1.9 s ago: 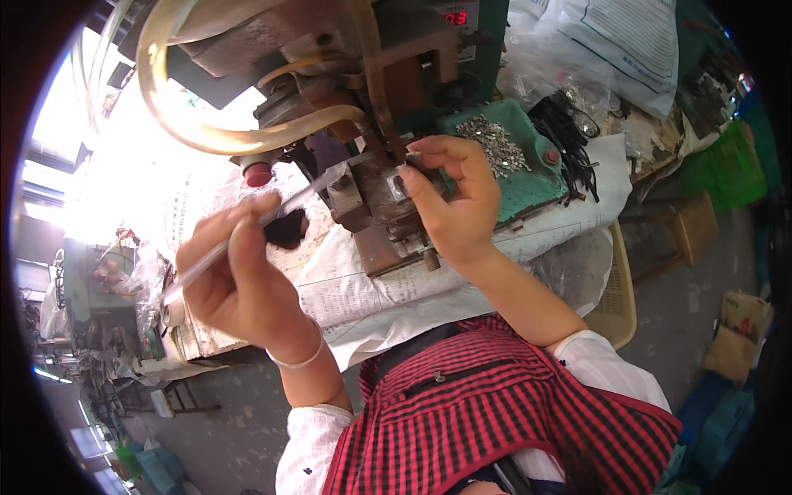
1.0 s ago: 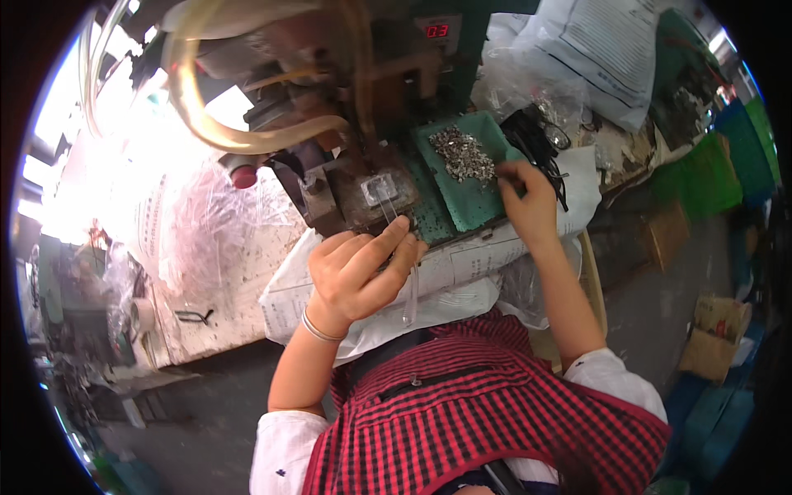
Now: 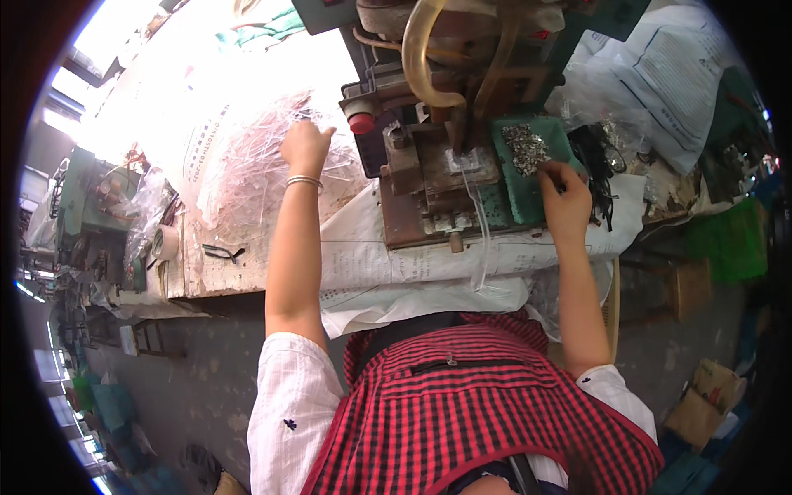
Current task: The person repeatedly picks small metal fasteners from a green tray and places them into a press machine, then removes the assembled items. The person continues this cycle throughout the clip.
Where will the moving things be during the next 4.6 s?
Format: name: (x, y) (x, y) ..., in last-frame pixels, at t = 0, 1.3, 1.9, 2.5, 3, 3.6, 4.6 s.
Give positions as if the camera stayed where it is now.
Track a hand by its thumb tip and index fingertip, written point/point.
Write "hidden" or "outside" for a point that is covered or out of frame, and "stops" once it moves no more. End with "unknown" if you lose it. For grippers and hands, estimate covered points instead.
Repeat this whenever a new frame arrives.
clear plastic strip: hidden hidden hidden hidden hidden (435, 235) (475, 236)
left hand: (331, 131)/(313, 134) (484, 216)/(483, 211) (409, 265)/(411, 250) (302, 183)/(301, 183) (329, 171)/(326, 175) (461, 225)/(460, 213) (251, 186)/(254, 184)
right hand: (545, 178)/(547, 169) (555, 153)/(570, 125) (557, 197)/(559, 196) (572, 197)/(575, 189) (484, 152)/(491, 138) (482, 181)/(495, 120) (548, 176)/(549, 167)

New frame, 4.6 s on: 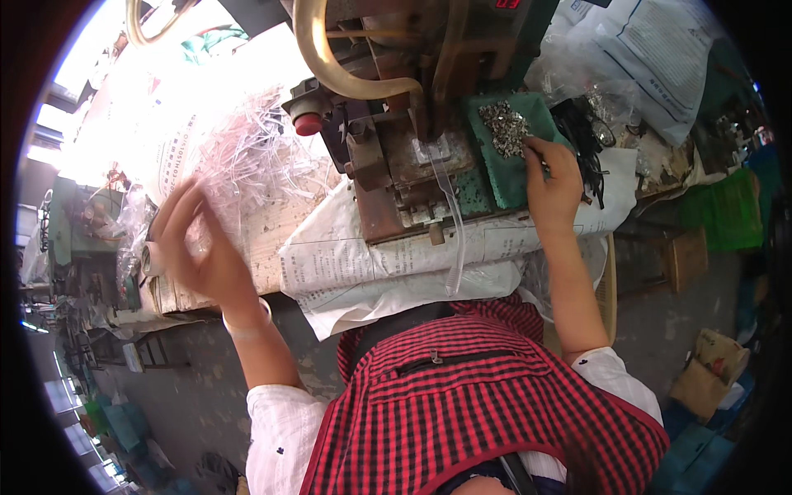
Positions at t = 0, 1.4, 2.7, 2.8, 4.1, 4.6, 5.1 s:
clear plastic strip: hidden (413, 217) (450, 223) (450, 223) hidden hidden hidden
left hand: (215, 199)/(216, 198) (436, 208)/(428, 199) (276, 174)/(274, 169) (269, 169)/(267, 167) (460, 207)/(458, 201) (414, 241)/(410, 225) (299, 143)/(290, 145)
right hand: (530, 153)/(530, 143) (461, 157)/(467, 97) (569, 184)/(571, 176) (577, 189)/(578, 181) (536, 136)/(546, 103) (539, 171)/(544, 170) (531, 154)/(530, 145)

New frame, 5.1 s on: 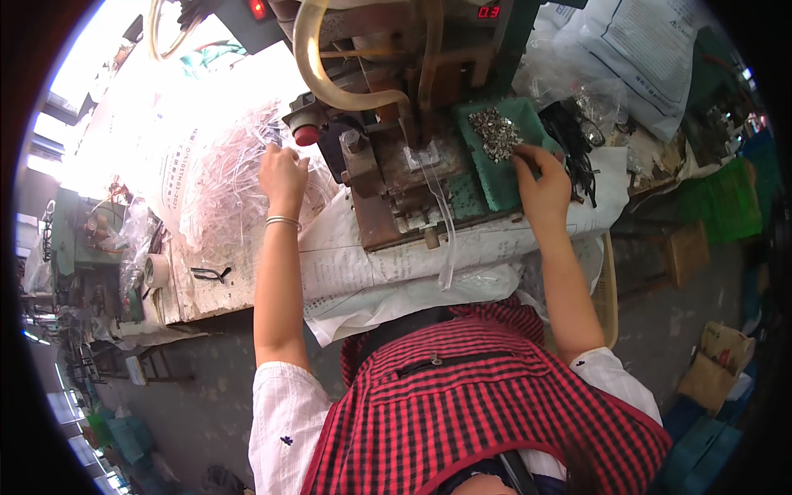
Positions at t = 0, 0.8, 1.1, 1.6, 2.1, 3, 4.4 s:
clear plastic strip: hidden hidden (344, 222) (443, 218) (451, 225) (451, 225) hidden
small black tool: hidden (300, 205) (363, 214) (422, 231) (348, 216) (280, 203) hidden
left hand: (300, 156)/(291, 158) (285, 186)/(294, 183) (371, 225)/(345, 215) (455, 219)/(452, 213) (355, 263)/(352, 247) (274, 190)/(270, 192) (434, 210)/(439, 207)
right hand: (522, 160)/(521, 151) (434, 151)/(447, 118) (427, 160)/(443, 106) (521, 170)/(523, 161) (515, 168)/(518, 165) (506, 164)/(505, 155) (537, 172)/(531, 150)

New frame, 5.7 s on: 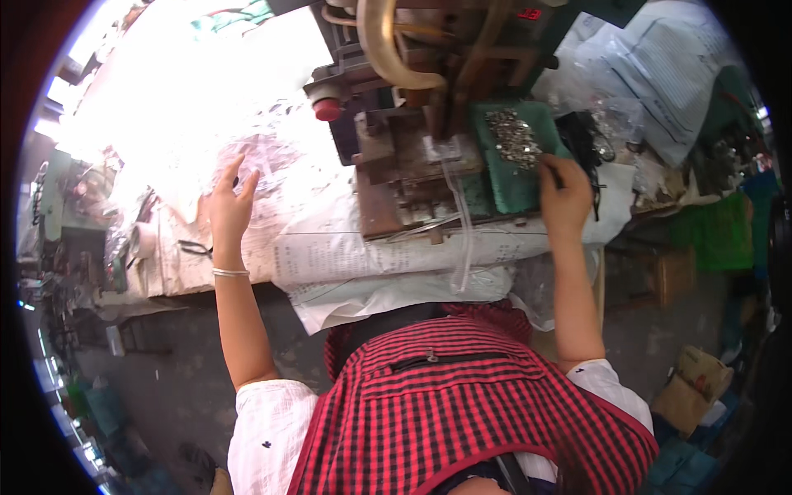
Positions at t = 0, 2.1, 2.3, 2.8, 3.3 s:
left hand: (252, 171)/(243, 156) (458, 192)/(464, 187) (362, 237)/(360, 225) (279, 190)/(274, 188) (307, 181)/(307, 159)
right hand: (545, 168)/(545, 159) (532, 185)/(537, 180) (529, 178)/(536, 175) (552, 182)/(553, 173) (497, 139)/(500, 128)

